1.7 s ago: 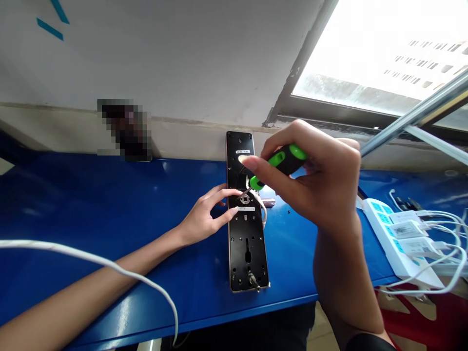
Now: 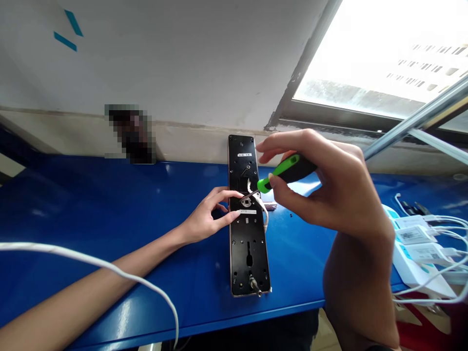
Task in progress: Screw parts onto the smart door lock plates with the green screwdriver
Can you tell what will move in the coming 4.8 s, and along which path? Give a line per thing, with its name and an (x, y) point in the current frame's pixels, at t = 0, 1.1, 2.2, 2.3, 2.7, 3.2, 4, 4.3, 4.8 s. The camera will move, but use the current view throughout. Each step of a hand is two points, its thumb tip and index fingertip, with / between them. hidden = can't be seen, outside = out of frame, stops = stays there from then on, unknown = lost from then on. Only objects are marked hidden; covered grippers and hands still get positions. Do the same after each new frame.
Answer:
right hand: (277, 180)/(259, 160) (275, 179)/(259, 153) (272, 181)/(262, 145) (265, 178)/(263, 150) (275, 182)/(263, 149) (275, 184)/(265, 149) (267, 176)/(266, 153) (274, 180)/(267, 150) (274, 180)/(267, 147)

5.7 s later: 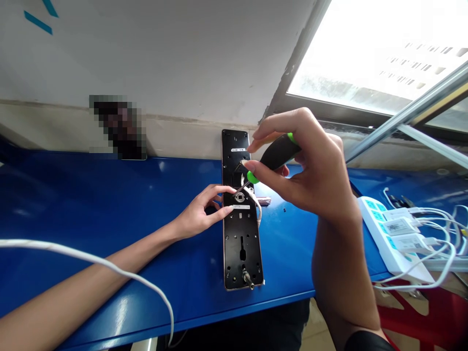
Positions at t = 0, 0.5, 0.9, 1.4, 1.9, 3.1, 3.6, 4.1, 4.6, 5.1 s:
right hand: (260, 166)/(257, 145) (256, 170)/(256, 143) (256, 171)/(256, 141) (255, 168)/(256, 144) (253, 169)/(256, 145) (264, 176)/(256, 144) (262, 171)/(253, 138) (260, 168)/(254, 138) (258, 171)/(255, 136) (264, 173)/(258, 140)

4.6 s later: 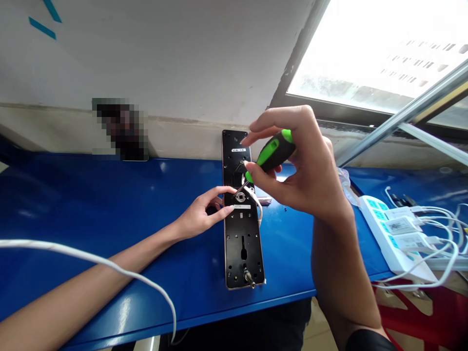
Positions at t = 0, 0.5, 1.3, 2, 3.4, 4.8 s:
green and black screwdriver: (270, 155) (271, 154) (358, 135) (394, 168) (307, 174) (299, 188)
black smart door lock plate: (242, 209) (242, 210) (262, 208) (294, 206) (255, 209) (245, 210)
small black screw: hidden (238, 192) (255, 192) (286, 205) hidden hidden
left hand: (233, 208)/(235, 193) (232, 209)/(235, 193) (254, 195)/(254, 193) (278, 202)/(282, 208) (242, 216)/(256, 211) (244, 222)/(249, 204)
right hand: (258, 171)/(254, 137) (264, 173)/(258, 141) (322, 165)/(359, 120) (373, 178)/(382, 147) (299, 188)/(297, 170) (288, 201)/(278, 181)

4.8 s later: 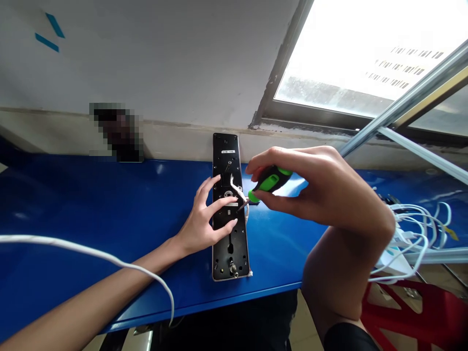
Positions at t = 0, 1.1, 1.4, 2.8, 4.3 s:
green and black screwdriver: (268, 183) (274, 173) (274, 179) (271, 176) (272, 172)
black smart door lock plate: (229, 206) (232, 195) stops
left hand: (232, 218)/(236, 201) (236, 207)/(236, 195) stops
right hand: (260, 195)/(251, 177) (267, 183)/(260, 175) (261, 183)/(249, 177) (255, 185)/(249, 170) (259, 179)/(257, 169)

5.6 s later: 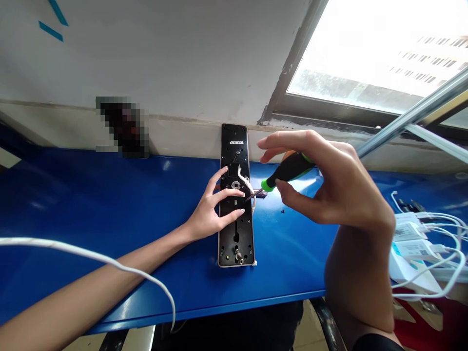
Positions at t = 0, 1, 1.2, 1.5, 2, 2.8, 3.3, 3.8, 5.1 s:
green and black screwdriver: (285, 172) (289, 173) (286, 172) (290, 173) (288, 171) (287, 170) (285, 171) (283, 168) (312, 157)
left hand: (241, 210)/(243, 197) (240, 210)/(243, 197) (241, 210)/(243, 196) (240, 210)/(243, 197) (240, 210)/(243, 197) (240, 210)/(243, 197) (240, 210)/(242, 197) (240, 210)/(242, 197) (240, 200)/(243, 200)
right hand: (281, 183)/(258, 152) (280, 180)/(259, 155) (271, 181)/(263, 161) (280, 181)/(259, 156) (278, 181)/(260, 143) (274, 177)/(259, 150) (276, 179)/(255, 147) (276, 178)/(257, 147) (299, 174)/(294, 133)

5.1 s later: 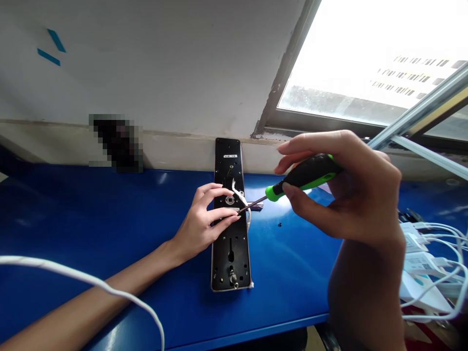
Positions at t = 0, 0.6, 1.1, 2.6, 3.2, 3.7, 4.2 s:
green and black screwdriver: (300, 178) (331, 191) (358, 190) (288, 200) (271, 212) (249, 221) (243, 230)
small black screw: (238, 213) (265, 217) (281, 220) hidden hidden hidden hidden
left hand: (234, 216)/(238, 216) (266, 211)/(266, 221) (272, 217)/(277, 223) (217, 242)/(230, 230) (218, 253)/(223, 233) stops
right hand: (290, 193)/(280, 156) (324, 198)/(307, 177) (346, 197)/(333, 179) (262, 204)/(277, 164) (247, 214)/(257, 188) (228, 221)/(241, 201) (218, 228)/(237, 216)

